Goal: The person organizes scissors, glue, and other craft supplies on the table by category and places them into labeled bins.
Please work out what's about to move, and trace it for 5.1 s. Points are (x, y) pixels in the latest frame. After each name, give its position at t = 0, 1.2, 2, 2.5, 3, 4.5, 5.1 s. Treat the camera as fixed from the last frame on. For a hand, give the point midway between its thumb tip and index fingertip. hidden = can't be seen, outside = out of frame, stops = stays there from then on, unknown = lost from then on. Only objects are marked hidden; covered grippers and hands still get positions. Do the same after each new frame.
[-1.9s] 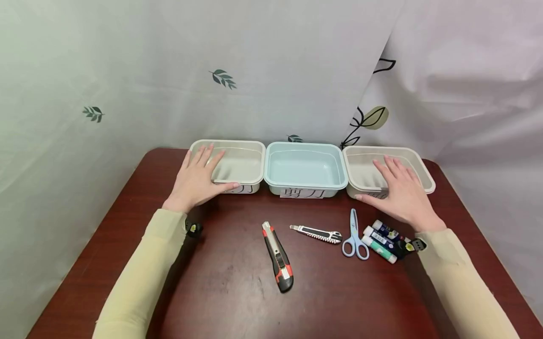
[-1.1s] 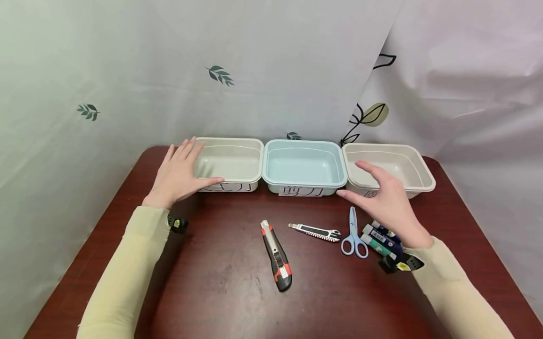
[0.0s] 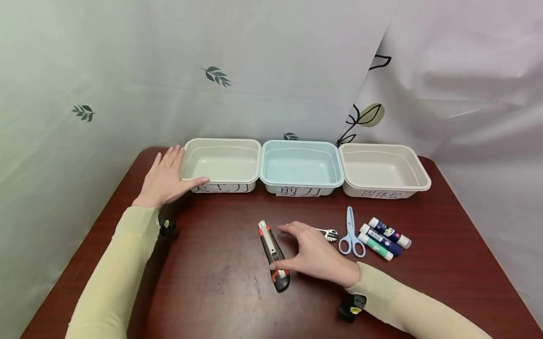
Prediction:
red and black utility knife: (274, 255) (275, 242) (270, 205) (248, 170) (225, 157) (227, 169) (227, 169)
right hand: (269, 250) (278, 254) (273, 212) (253, 175) (228, 159) (244, 147) (274, 178)

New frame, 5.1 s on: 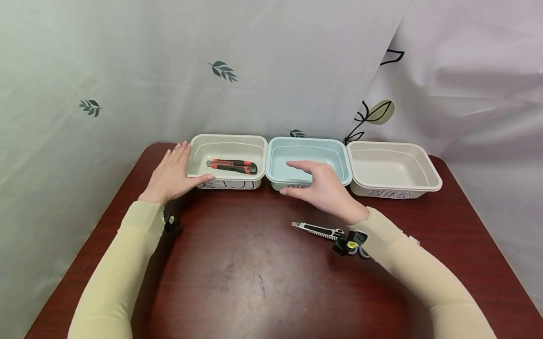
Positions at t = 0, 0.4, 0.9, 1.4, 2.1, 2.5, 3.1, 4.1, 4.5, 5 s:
slim black and white utility knife: (318, 231) (318, 231) (318, 231) (318, 231) (318, 230) (317, 228) (318, 228) (315, 209) (310, 191) (290, 179)
right hand: (280, 176) (299, 192) (315, 209) (325, 226) (328, 235) (327, 237) (327, 236) (325, 216) (320, 199) (299, 187)

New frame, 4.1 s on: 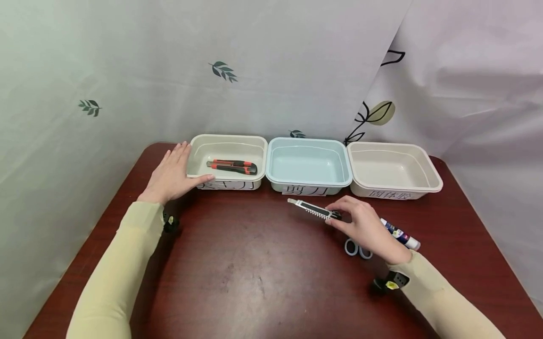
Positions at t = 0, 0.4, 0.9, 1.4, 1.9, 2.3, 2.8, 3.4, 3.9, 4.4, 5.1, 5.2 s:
slim black and white utility knife: (315, 210) (311, 192) (291, 181) (270, 164) (241, 153) (236, 151) (241, 160) stops
right hand: (325, 217) (320, 199) (299, 187) (275, 169) (246, 158) (241, 155) (232, 142) (246, 142) (271, 153) (296, 169) (336, 196) (340, 201)

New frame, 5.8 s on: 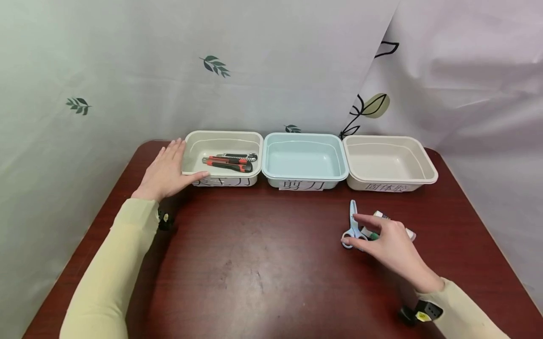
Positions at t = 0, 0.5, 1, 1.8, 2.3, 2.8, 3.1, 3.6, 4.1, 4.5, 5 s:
light blue scissors: (354, 227) (354, 228) (351, 226) (336, 221) (337, 220) (337, 219) (335, 219) (338, 207) (341, 188) (337, 174) (329, 148)
right hand: (347, 229) (352, 240) (345, 235) (340, 229) (334, 231) (338, 230) (339, 231) (341, 216) (347, 198) (344, 183) (335, 156)

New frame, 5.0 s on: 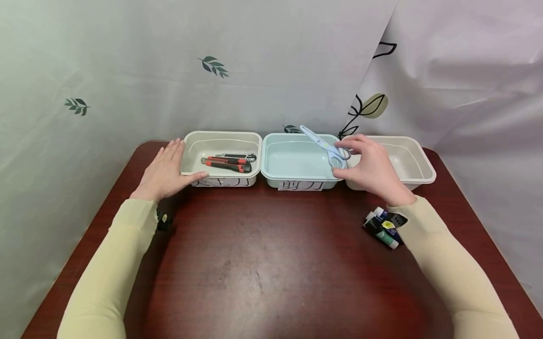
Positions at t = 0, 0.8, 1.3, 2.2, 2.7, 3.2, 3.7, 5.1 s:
light blue scissors: (327, 148) (303, 156) (298, 163) stops
right hand: (333, 156) (308, 159) (308, 149) (350, 127) (369, 147) (389, 170) (396, 193) (393, 217)

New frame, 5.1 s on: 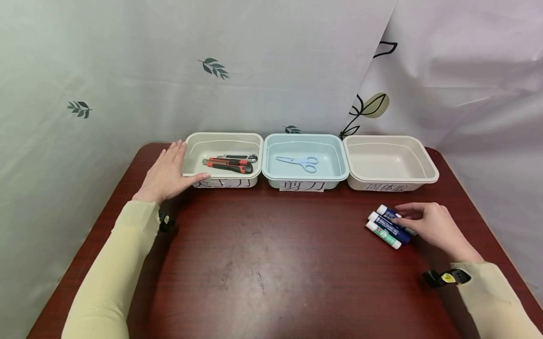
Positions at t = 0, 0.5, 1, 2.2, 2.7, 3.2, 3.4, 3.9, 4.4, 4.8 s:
blue glue stick with white ends: (395, 218) (396, 217) (396, 218) (397, 213) (397, 208) (398, 200) (398, 199) (393, 189) (393, 172) (394, 153)
right hand: (395, 217) (395, 219) (394, 219) (397, 215) (398, 210) (398, 203) (396, 201) (391, 190) (391, 171) (393, 152)

